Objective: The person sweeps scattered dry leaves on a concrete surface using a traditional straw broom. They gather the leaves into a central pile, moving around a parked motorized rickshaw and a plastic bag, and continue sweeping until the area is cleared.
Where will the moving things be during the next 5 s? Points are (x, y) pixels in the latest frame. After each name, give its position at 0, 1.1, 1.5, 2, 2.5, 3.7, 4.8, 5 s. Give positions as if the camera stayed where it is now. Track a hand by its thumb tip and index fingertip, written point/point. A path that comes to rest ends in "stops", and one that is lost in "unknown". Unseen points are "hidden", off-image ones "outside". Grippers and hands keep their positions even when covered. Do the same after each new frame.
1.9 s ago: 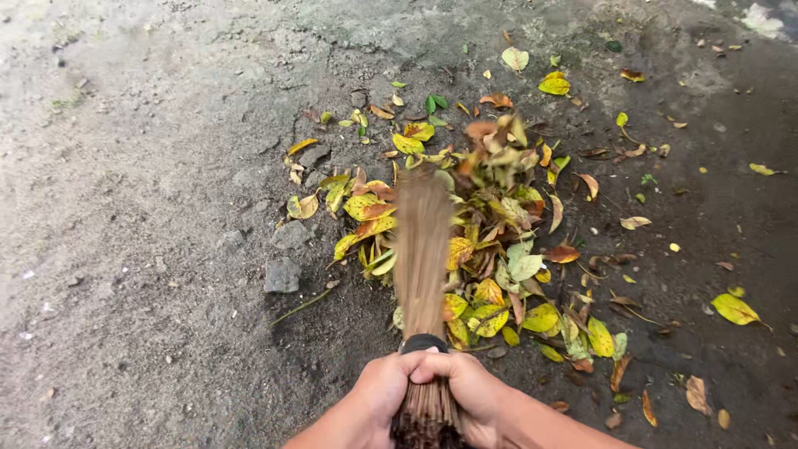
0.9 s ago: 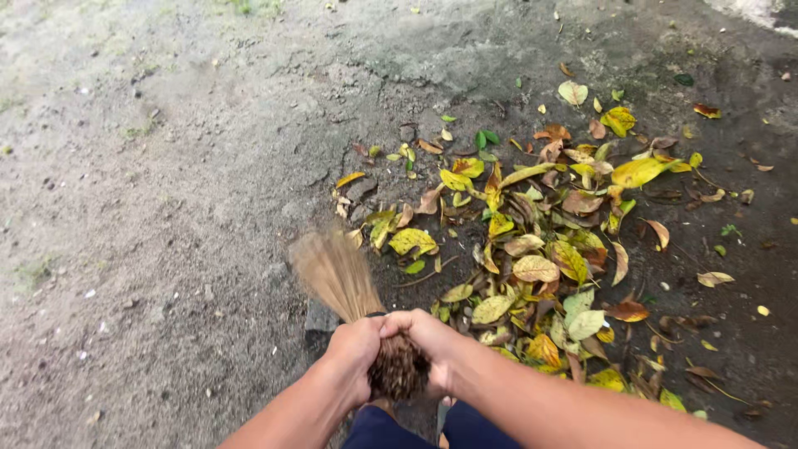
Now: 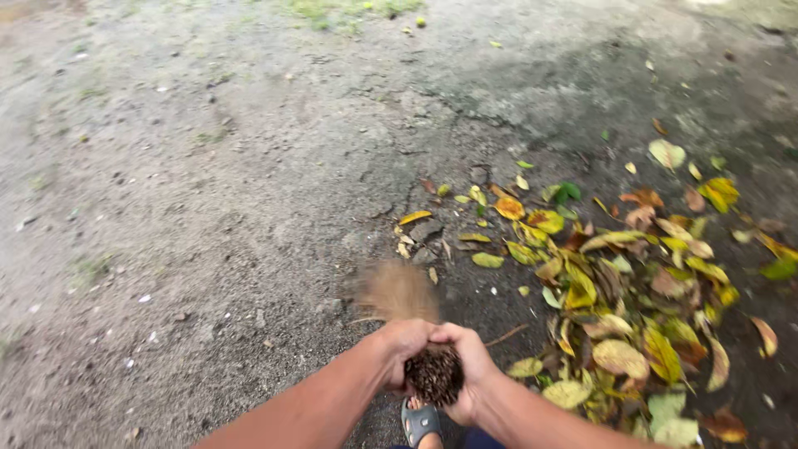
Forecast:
straw broom: (415, 327) (545, 152) (431, 100) (532, 132) (446, 90) (562, 44) (518, 5) outside
pile of yellow and brown leaves: (617, 299) (617, 299) (617, 299) (617, 299) (617, 299) (657, 52) (601, 14) outside
left hand: (443, 336)/(450, 348) (447, 161)/(433, 196) (411, 125)/(406, 156) (416, 93)/(409, 121) (459, 84)/(468, 99) (548, 64)/(549, 68) (527, 17)/(522, 18) outside/(538, 2)
right hand: (430, 332)/(410, 345) (501, 138)/(494, 153) (445, 77)/(434, 106) (537, 112)/(529, 121) (456, 75)/(448, 86) (544, 30)/(521, 33) outside outside

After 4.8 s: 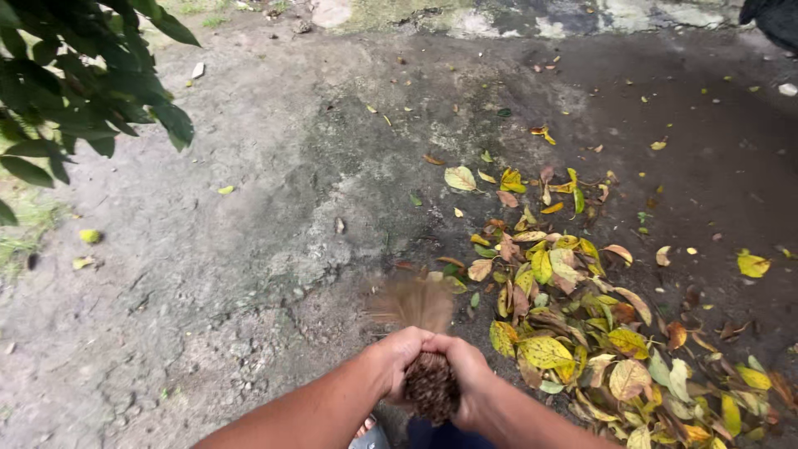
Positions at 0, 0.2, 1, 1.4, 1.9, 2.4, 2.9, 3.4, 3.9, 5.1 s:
straw broom: (420, 343) (453, 290) (470, 154) (534, 248) (475, 277) (550, 424) (633, 388) (678, 438) outside outside
pile of yellow and brown leaves: (586, 331) (582, 300) (572, 188) (569, 188) (584, 305) (584, 305) (667, 283) (727, 310) stops
left hand: (442, 342)/(449, 358) (435, 306)/(446, 323) (467, 174)/(476, 191) (457, 146)/(444, 168) (459, 159)/(443, 174) (507, 245)/(492, 252) (670, 305)/(635, 310) (662, 318)/(634, 317) (751, 336)/(715, 332) outside
right hand: (424, 343)/(405, 359) (421, 306)/(404, 315) (451, 164)/(437, 174) (507, 262)/(493, 269) (479, 278)/(466, 279) (537, 409)/(518, 412) (627, 430)/(606, 429) (681, 426)/(651, 424) outside outside

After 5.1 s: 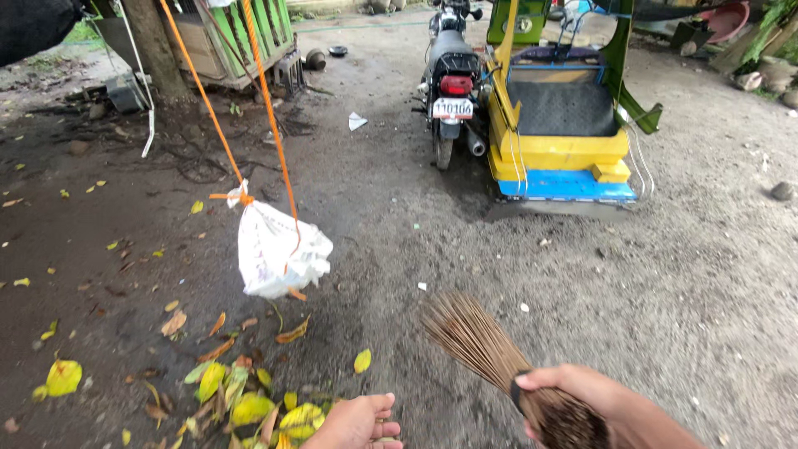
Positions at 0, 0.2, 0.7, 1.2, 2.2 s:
straw broom: (511, 372) (509, 313) (500, 193) (483, 146) (492, 127)
left hand: (389, 397)/(390, 412) (388, 336)/(386, 353) (437, 213)/(437, 227) (452, 150)/(452, 161) (454, 126)/(455, 135)
right hand: (533, 380)/(533, 401) (529, 318)/(530, 342) (514, 203)/(517, 212) (489, 150)/(495, 154) (504, 125)/(504, 133)

